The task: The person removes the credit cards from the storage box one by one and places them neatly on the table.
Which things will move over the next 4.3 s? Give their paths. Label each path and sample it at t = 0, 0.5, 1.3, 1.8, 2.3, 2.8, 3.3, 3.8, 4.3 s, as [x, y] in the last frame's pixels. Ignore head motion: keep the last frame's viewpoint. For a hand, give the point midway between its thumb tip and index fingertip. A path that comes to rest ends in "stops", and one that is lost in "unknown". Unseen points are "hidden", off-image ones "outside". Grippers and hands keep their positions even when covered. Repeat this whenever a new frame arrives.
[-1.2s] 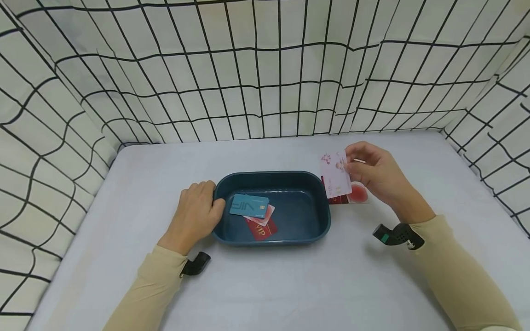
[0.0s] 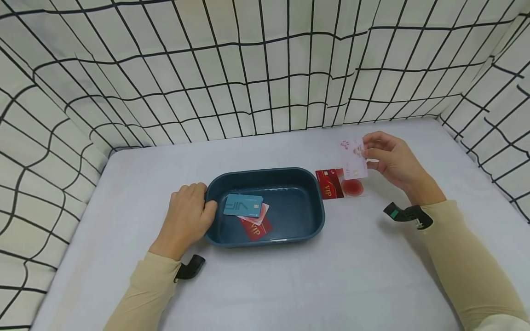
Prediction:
pale pink floral card: [353, 159] [358, 160] [367, 167] [372, 170] [373, 175] [374, 177] [373, 179] [372, 179] hidden
right hand: [350, 146] [354, 147] [361, 155] [366, 157] [366, 162] stops

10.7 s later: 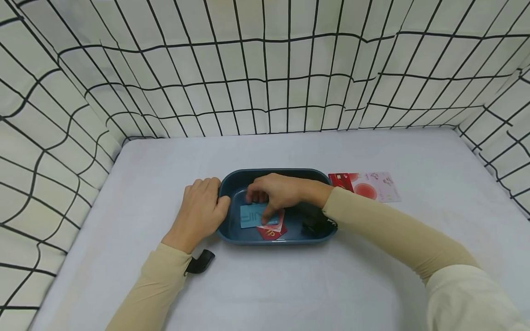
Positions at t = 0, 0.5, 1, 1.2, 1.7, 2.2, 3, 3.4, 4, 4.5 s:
teal VIP card: [259, 215] [261, 217] [261, 217] [261, 217] [262, 217] [264, 219] [266, 223] [266, 223] [270, 220] [266, 218]

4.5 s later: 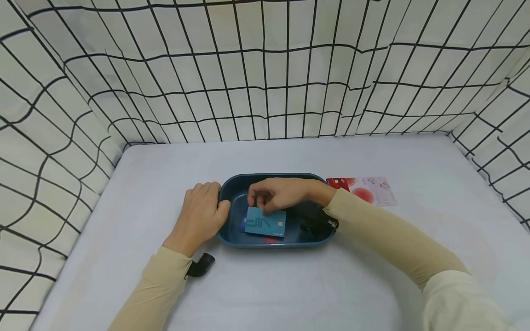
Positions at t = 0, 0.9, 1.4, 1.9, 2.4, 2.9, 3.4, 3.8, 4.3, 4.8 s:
teal VIP card: [266, 222] [266, 214] [270, 210] [276, 205] [287, 198] [301, 194] [318, 188] [333, 184] [350, 181] [359, 181]
right hand: [248, 209] [250, 201] [255, 195] [262, 189] [274, 181] [291, 176] [310, 171] [325, 168] [343, 167] [353, 165]

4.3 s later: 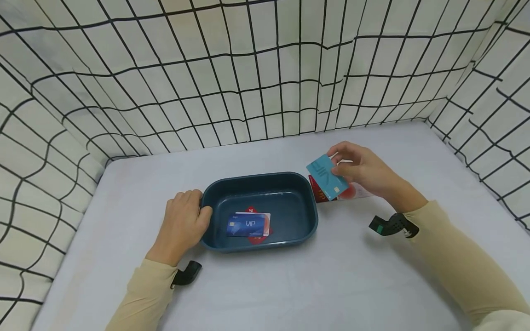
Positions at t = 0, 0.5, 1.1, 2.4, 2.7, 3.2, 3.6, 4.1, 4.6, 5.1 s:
teal VIP card: [327, 177] [339, 173] [353, 166] [378, 159] [382, 163] [385, 168] [386, 170] [387, 174] stops
right hand: [320, 163] [329, 161] [344, 155] [368, 151] [372, 154] [374, 159] [376, 160] [376, 165] stops

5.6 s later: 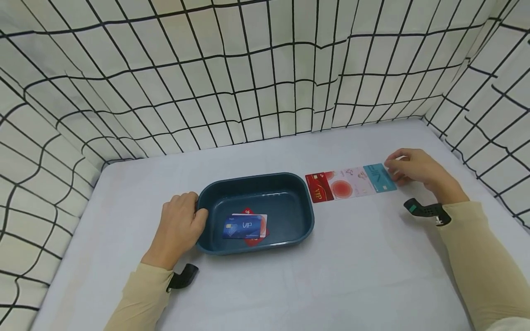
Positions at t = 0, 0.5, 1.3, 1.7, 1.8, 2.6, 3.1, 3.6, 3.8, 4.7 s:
right hand: [373, 162] [353, 163] [305, 167] [280, 172] [273, 173] [233, 184] [225, 192] [225, 204] [226, 209] [228, 224]

